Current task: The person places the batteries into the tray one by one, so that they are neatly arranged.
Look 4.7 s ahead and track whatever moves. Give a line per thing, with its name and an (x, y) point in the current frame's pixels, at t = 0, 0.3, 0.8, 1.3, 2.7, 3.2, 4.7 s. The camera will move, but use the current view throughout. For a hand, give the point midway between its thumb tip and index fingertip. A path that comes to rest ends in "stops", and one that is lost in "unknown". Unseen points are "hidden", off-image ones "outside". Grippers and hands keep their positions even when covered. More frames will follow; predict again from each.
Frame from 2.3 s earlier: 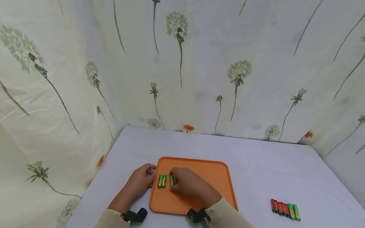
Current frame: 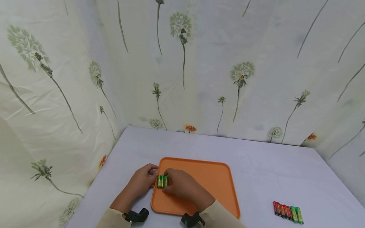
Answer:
right hand: (171, 181) (171, 181) (175, 180) (193, 181) (267, 188) (294, 195) (302, 216)

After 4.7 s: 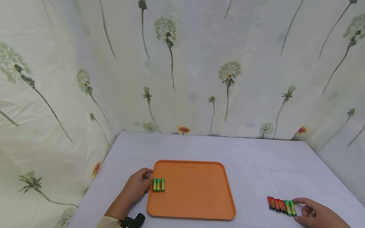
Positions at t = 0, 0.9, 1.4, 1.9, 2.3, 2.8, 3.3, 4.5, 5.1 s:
green AA battery: (293, 208) (296, 206) (294, 193) (266, 181) (245, 169) (227, 164) (208, 161) (171, 172) (166, 179)
right hand: (295, 209) (295, 205) (293, 191) (268, 179) (248, 169) (231, 163) (213, 161) (178, 172) (173, 178)

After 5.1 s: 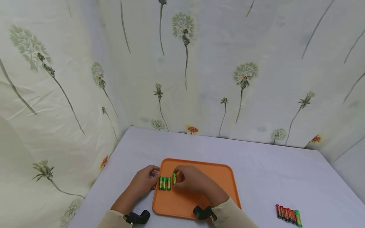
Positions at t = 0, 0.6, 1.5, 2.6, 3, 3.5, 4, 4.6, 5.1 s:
right hand: (180, 178) (179, 180) (177, 182) (177, 181) (177, 180) (179, 180) (182, 181) (198, 179) (224, 177)

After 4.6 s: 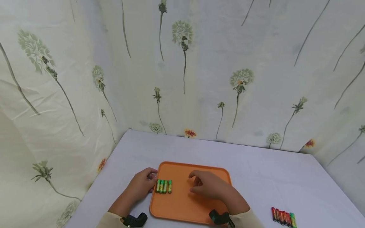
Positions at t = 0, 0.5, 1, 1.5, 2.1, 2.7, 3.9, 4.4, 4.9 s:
green AA battery: (293, 220) (293, 220) (293, 220) (293, 220) (293, 220) hidden (289, 206) (269, 194) (247, 181)
right hand: (196, 182) (221, 180) (267, 187) (295, 206) (291, 211) unknown

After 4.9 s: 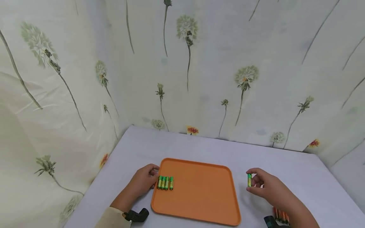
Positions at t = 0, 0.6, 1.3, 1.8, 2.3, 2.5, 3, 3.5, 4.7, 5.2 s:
green AA battery: (250, 181) (229, 175) (209, 169) (201, 168) (190, 170) (186, 171) (178, 180) (177, 181) (173, 183) (174, 183)
right hand: (250, 179) (231, 175) (212, 169) (204, 168) (195, 170) (191, 172) (183, 180) (181, 181) (178, 183) (178, 184)

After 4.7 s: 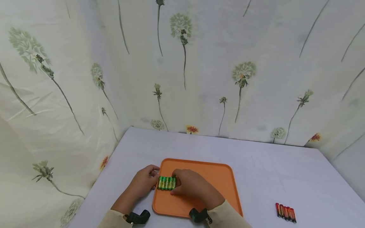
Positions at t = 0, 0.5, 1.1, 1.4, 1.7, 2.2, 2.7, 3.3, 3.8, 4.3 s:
right hand: (179, 183) (179, 184) (179, 183) (181, 181) (184, 180) (194, 177) (210, 175) (242, 179) (272, 185) (290, 198)

